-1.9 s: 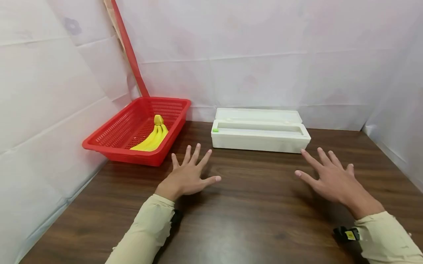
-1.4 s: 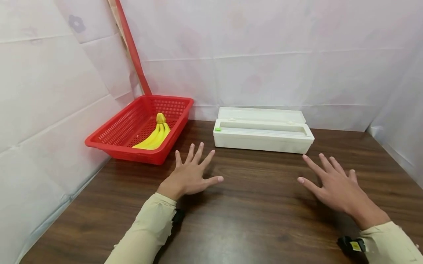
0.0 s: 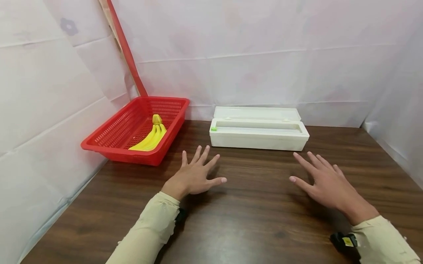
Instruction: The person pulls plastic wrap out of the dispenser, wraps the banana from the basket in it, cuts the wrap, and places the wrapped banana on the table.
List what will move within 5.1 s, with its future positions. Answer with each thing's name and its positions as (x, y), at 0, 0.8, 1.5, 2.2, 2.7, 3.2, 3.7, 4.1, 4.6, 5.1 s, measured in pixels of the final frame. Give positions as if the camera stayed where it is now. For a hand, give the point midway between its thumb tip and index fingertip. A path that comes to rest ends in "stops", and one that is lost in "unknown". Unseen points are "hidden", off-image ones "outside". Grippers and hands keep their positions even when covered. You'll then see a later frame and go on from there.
left hand: (217, 167) (223, 157) (223, 142) (223, 131) stops
right hand: (288, 166) (283, 157) (286, 149) (289, 131) (284, 138) (285, 136) stops

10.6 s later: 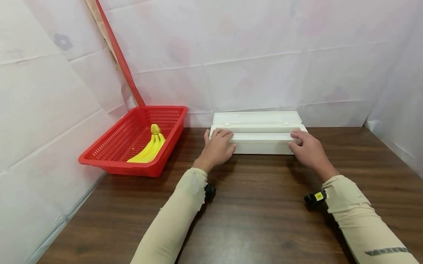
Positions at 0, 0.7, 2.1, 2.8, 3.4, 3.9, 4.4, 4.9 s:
left hand: (229, 139) (229, 138) (229, 129) (227, 126) (225, 124) stops
right hand: (287, 138) (287, 136) (290, 128) (289, 124) (288, 122) (288, 120) (287, 128) (286, 145)

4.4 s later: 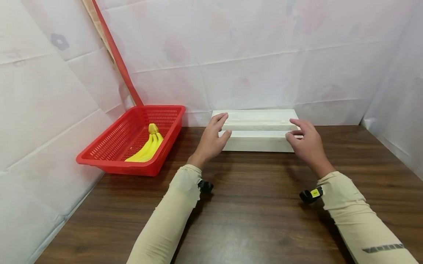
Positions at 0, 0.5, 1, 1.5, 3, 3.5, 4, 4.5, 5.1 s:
left hand: (224, 122) (224, 121) (222, 121) (216, 115) (210, 108) (214, 113) (214, 127) stops
right hand: (284, 126) (283, 143) (280, 140) (287, 128) (291, 123) (291, 123) (291, 123) (291, 124) (289, 127)

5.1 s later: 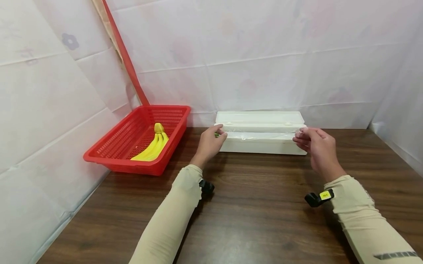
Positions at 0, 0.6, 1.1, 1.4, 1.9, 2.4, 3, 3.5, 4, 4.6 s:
clear plastic wrap: (260, 134) (260, 134) (260, 129) (260, 127) (261, 125) (261, 123) stops
left hand: (218, 129) (217, 131) (213, 128) (213, 127) (214, 123) (213, 120) stops
right hand: (296, 129) (299, 128) (298, 126) (298, 124) (302, 121) (304, 120) (303, 119) (303, 120) (305, 119) (307, 118)

